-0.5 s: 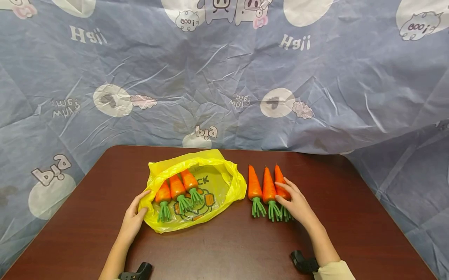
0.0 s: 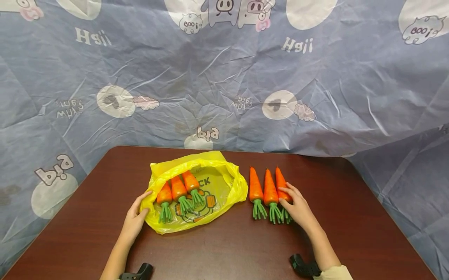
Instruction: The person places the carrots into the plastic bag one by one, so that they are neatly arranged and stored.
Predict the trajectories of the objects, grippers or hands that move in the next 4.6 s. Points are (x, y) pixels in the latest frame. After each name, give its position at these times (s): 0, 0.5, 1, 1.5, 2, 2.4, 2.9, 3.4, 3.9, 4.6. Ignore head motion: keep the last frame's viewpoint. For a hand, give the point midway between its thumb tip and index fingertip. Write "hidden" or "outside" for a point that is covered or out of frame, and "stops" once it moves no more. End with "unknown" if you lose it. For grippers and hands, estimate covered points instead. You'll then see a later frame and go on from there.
orange toy carrot with green top: (283, 191) (286, 191) (288, 188) (275, 187) (253, 187) (237, 193) (220, 197) (211, 189) (207, 182) (203, 180)
right hand: (284, 193) (288, 191) (290, 188) (278, 187) (256, 190) (241, 197) (223, 201) (212, 190) (207, 183) (201, 178)

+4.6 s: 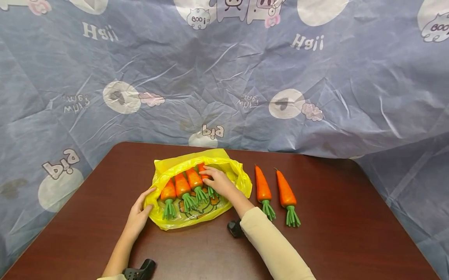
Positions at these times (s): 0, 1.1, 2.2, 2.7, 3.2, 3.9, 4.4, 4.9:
orange toy carrot with green top: (287, 195) (287, 195) (287, 195) (287, 195) (287, 195) (288, 194) (294, 185) (278, 185)
right hand: (206, 176) (218, 169) (276, 174) (293, 186) (291, 198) (291, 195) (296, 187) (280, 188)

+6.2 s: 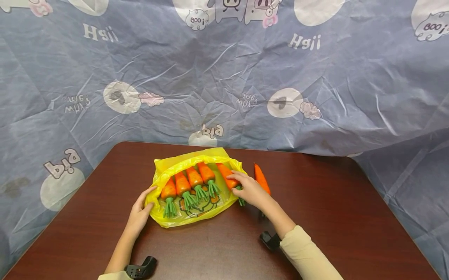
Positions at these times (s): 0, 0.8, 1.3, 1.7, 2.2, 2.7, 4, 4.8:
orange toy carrot with green top: (231, 180) (221, 175) stops
orange toy carrot with green top: (263, 184) (263, 184) (263, 184) (263, 184) (263, 184) (263, 184) (262, 189) (252, 184)
right hand: (234, 184) (223, 175) (221, 174) (221, 176) (226, 174) (250, 177) (263, 191) (253, 191)

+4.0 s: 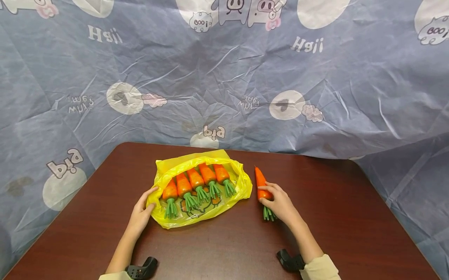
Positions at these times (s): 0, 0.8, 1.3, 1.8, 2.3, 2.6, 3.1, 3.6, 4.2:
orange toy carrot with green top: (264, 191) (254, 186) (244, 195) (241, 187) (236, 181) (235, 178) (236, 179) (235, 177) (232, 171)
right hand: (264, 193) (255, 193) (247, 203) (244, 194) (239, 185) (237, 182) (238, 181) (238, 179) (235, 172)

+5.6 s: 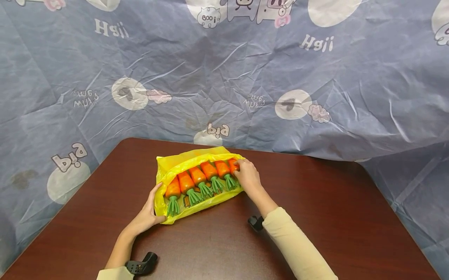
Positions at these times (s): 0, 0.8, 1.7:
orange toy carrot with green top: (235, 169) (240, 179) (241, 182)
right hand: (239, 168) (243, 186) (244, 193)

